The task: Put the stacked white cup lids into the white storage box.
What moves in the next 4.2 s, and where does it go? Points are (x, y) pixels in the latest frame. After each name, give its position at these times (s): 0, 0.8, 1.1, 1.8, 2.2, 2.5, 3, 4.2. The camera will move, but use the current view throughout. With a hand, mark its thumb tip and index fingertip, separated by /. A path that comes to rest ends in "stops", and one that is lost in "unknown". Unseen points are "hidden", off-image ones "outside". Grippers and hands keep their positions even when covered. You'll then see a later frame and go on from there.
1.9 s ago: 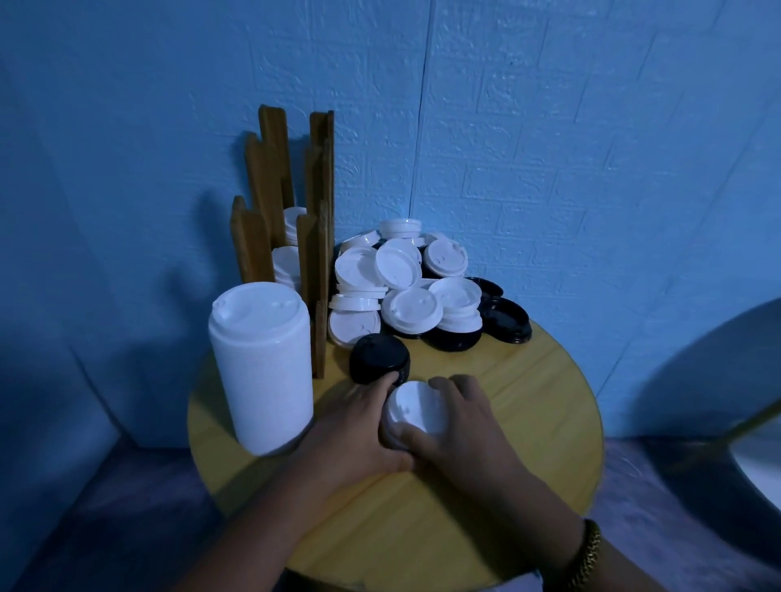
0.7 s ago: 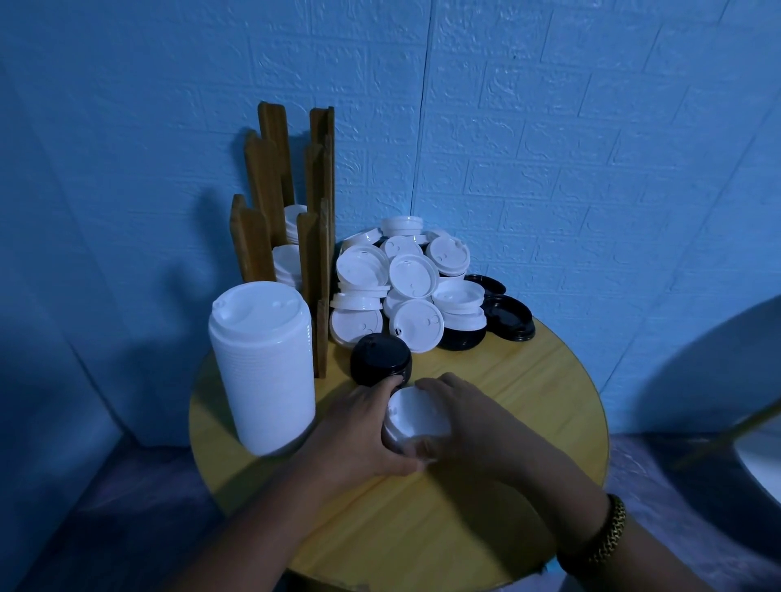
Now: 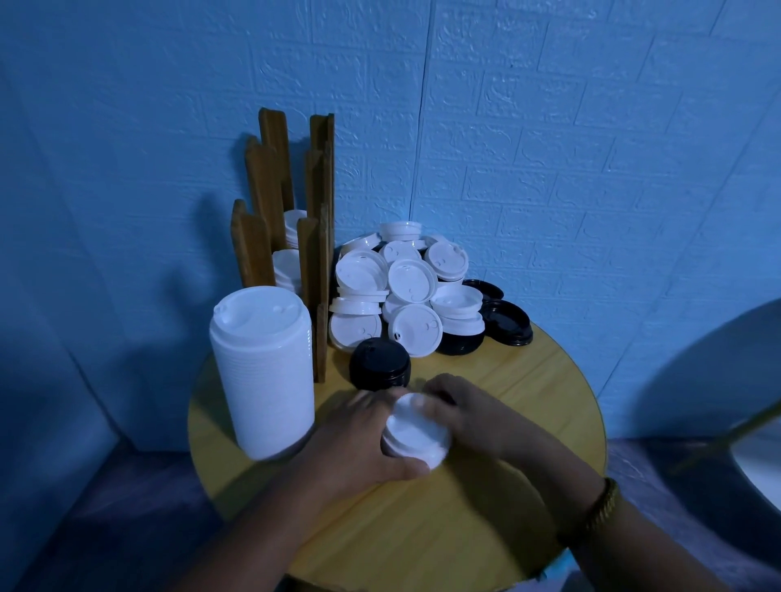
white cup lid: (415, 330) (430, 341) (461, 366) (419, 423) (424, 423) (422, 421) (424, 412) (428, 420)
white cup lid: (455, 300) (455, 300) (455, 300) (455, 300) (455, 300) (455, 300) (454, 301) (481, 407)
left hand: (430, 463)/(412, 382) (428, 458)/(411, 382) (428, 462)/(410, 382) (426, 480)/(405, 374) (428, 472)/(407, 377) (427, 468)/(411, 377) (428, 453)/(413, 375) (427, 455)/(413, 376)
right hand: (407, 400)/(421, 400) (437, 349)/(446, 353) (473, 363)/(480, 340) (406, 455)/(414, 386) (418, 456)/(423, 384) (418, 454)/(426, 379) (452, 334)/(450, 328) (511, 401)/(509, 363)

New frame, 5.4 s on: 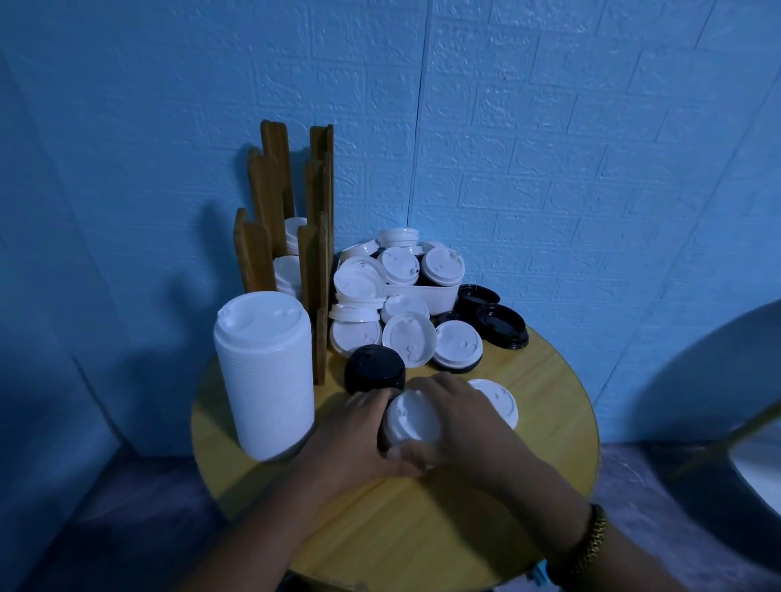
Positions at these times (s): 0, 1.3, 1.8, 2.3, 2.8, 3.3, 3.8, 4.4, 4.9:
white cup lid: (493, 404) (483, 402) (417, 418) (414, 418) (417, 415) (419, 417) (419, 418) (420, 417) hidden
white cup lid: (409, 339) (409, 339) (409, 339) (409, 339) (404, 340) (483, 379) (468, 395) (481, 385) (419, 418)
right hand: (389, 453)/(404, 378) (463, 413)/(485, 374) (403, 444)/(408, 379) (398, 442)/(412, 386) (424, 348)/(422, 333) (509, 368)/(508, 345) (464, 414)/(476, 378) (462, 405)/(483, 352) (423, 442)/(410, 386)

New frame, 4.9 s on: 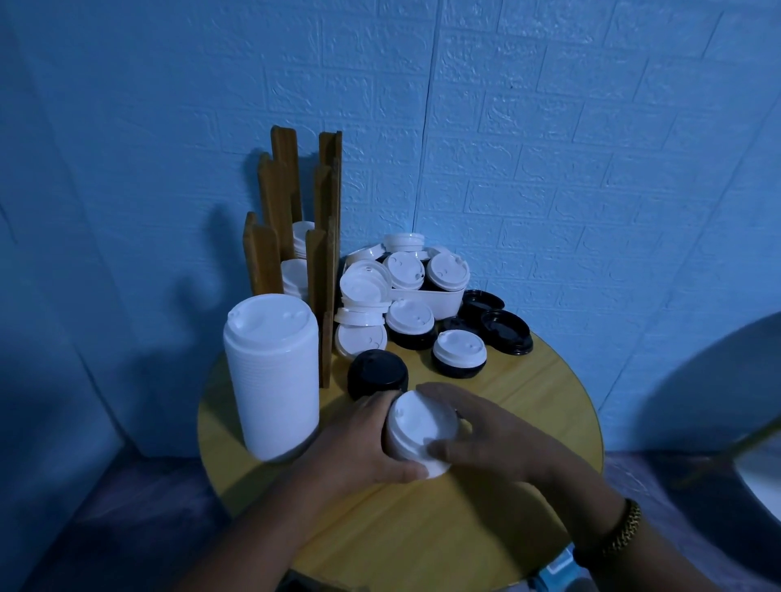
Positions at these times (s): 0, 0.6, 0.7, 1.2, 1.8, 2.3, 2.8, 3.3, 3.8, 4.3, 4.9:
short stack of white cup lids: (420, 442) (425, 432) (424, 433) (424, 432) (424, 442) (419, 439) (423, 431) (423, 431) (422, 431) (421, 431) (415, 421)
white cup lid: (460, 349) (459, 349) (460, 348) (472, 340) (429, 414) (423, 420) (426, 412) (427, 412) (425, 413) (422, 412) (418, 404)
black cup lid: (459, 369) (459, 369) (459, 369) (459, 369) (459, 369) (459, 369) (456, 357) (489, 363) hidden hidden (526, 372)
stack of black cup lids: (377, 375) (377, 375) (377, 375) (377, 375) (377, 375) (377, 375) (377, 375) (377, 375) (377, 375) (431, 374) (468, 379)
left hand: (427, 473)/(409, 390) (429, 466)/(412, 388) (429, 468)/(411, 385) (431, 458)/(413, 388) (431, 463)/(417, 390) (429, 468)/(414, 391) (432, 464)/(414, 386) (430, 463)/(415, 389) (430, 465)/(414, 390) (426, 460)/(412, 388) (423, 448)/(402, 378)
right hand: (427, 446)/(415, 390) (444, 367)/(453, 346) (448, 353)/(474, 327) (463, 342)/(486, 320) (432, 436)/(422, 388) (405, 439)/(414, 384) (451, 375)/(439, 378) (508, 356)/(518, 348) (453, 354)/(439, 346) (436, 364)/(427, 367) (528, 383)/(518, 359)

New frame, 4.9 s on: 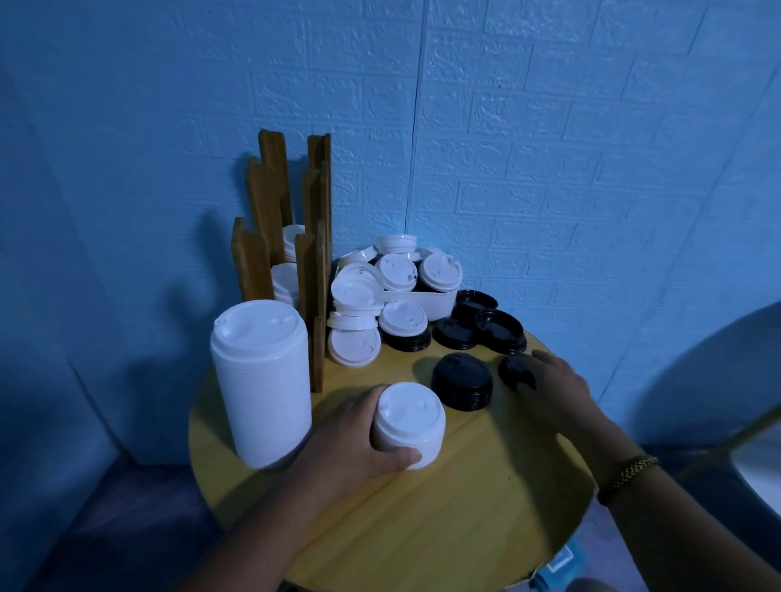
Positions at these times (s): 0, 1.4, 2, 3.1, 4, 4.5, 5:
short stack of white cup lids: (409, 425) (409, 424) (408, 425) (405, 396) (412, 415) (411, 415) (402, 412)
white cup lid: (409, 409) (409, 408) (409, 408) (406, 383) hidden hidden hidden
black cup lid: (519, 372) (451, 356) (484, 362) hidden hidden hidden hidden
stack of black cup lids: (461, 381) (448, 379) (487, 374) (497, 360) stops
white cup lid: (403, 319) (403, 319) (403, 319) (407, 319) (411, 390) (413, 394) (403, 390)
left hand: (417, 452)/(395, 382) (419, 450)/(396, 380) (417, 453)/(395, 382) (421, 421)/(390, 360) (425, 435)/(402, 367) (425, 438)/(403, 370) (417, 431)/(390, 364)
right hand: (522, 383)/(512, 359) (430, 366)/(453, 321) (466, 369)/(486, 339) (406, 330)/(424, 307) (405, 404)/(412, 378) (404, 415)/(404, 366) (393, 397)/(399, 364)

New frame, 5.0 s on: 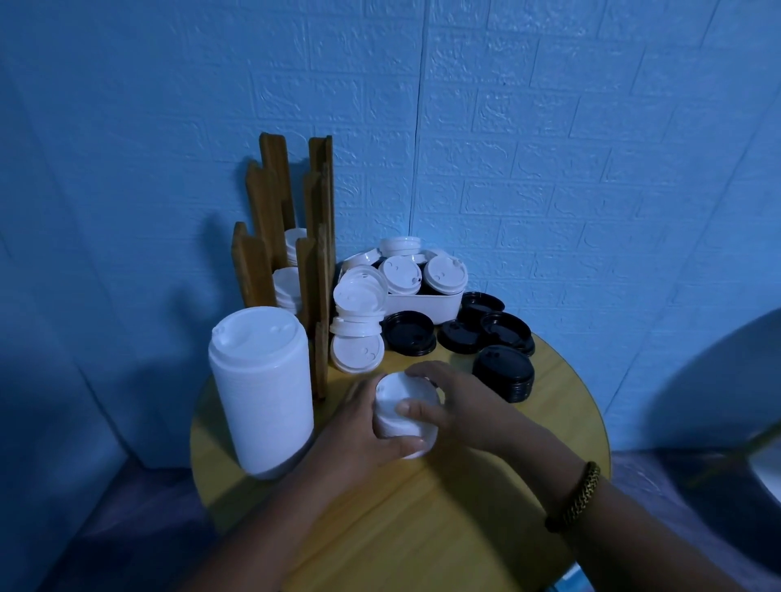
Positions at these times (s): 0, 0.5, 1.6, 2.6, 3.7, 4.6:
white cup lid: hidden hidden (360, 313) (410, 344) (466, 432) (406, 401)
right hand: (397, 405)/(404, 370) (400, 392)/(405, 379) (392, 322)/(373, 319) (429, 354)/(429, 355) (459, 436)/(468, 399) (401, 428)/(379, 375)

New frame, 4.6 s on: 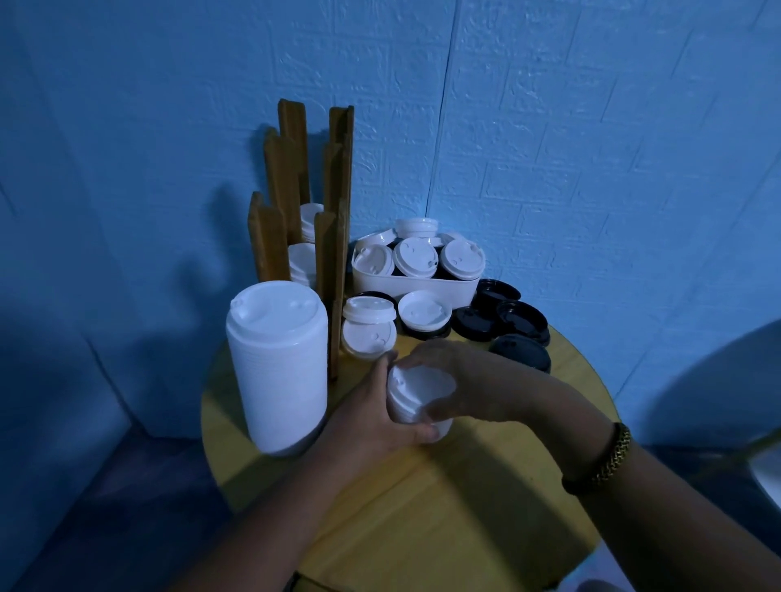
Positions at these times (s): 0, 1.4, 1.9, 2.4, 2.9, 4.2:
white cup lid: (423, 310) (464, 327) (489, 402) (483, 414) (482, 416) (492, 397)
left hand: (445, 433)/(399, 343) (436, 429)/(412, 357) stops
right hand: (416, 413)/(396, 358) (471, 319)/(483, 290) (491, 416)/(505, 377) (464, 438)/(481, 370) (461, 443)/(477, 374) (467, 420)/(496, 355)

